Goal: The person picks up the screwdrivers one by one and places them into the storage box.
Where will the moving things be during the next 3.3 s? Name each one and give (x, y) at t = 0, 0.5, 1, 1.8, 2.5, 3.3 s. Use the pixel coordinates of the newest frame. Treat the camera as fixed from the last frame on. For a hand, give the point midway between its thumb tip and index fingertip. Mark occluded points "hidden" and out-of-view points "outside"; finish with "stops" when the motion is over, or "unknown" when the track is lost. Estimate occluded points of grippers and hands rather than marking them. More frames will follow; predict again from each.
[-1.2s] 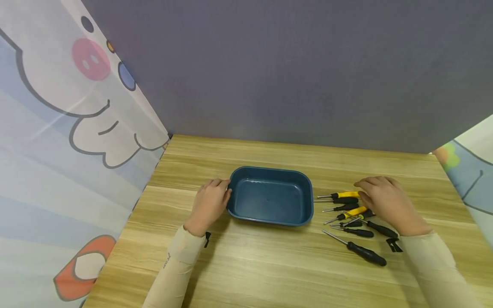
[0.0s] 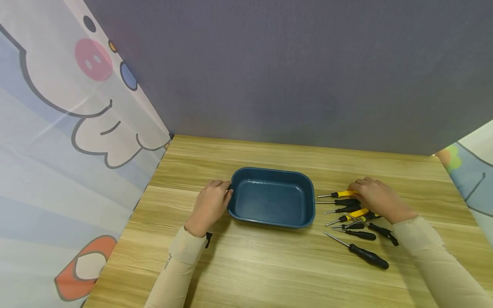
yellow-handled screwdriver: (340, 194) (339, 188) (331, 183) (282, 181) (266, 183) (264, 185)
right hand: (355, 197) (355, 194) (349, 192) (298, 188) (279, 189) (276, 188)

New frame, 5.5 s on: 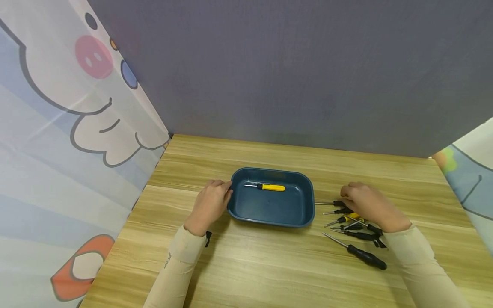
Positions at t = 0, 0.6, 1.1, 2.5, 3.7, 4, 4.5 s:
slim black screwdriver: (337, 204) (337, 203) (336, 201) (340, 196) (312, 183) (297, 179) (274, 183)
right hand: (346, 204) (347, 207) (345, 204) (349, 201) (324, 189) (306, 185) (281, 188)

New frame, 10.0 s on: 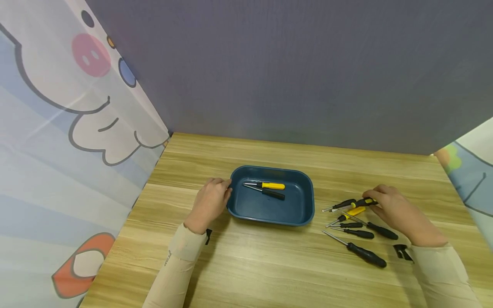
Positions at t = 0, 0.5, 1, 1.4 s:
black and yellow screwdriver: (355, 204) (341, 195) (315, 185) hidden
right hand: (373, 206) (360, 200) (333, 191) unknown

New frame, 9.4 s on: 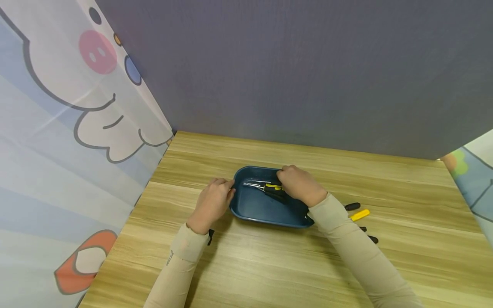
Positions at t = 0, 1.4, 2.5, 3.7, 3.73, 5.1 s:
right hand: (284, 184) (333, 200) (366, 263) (362, 261) (362, 260) unknown

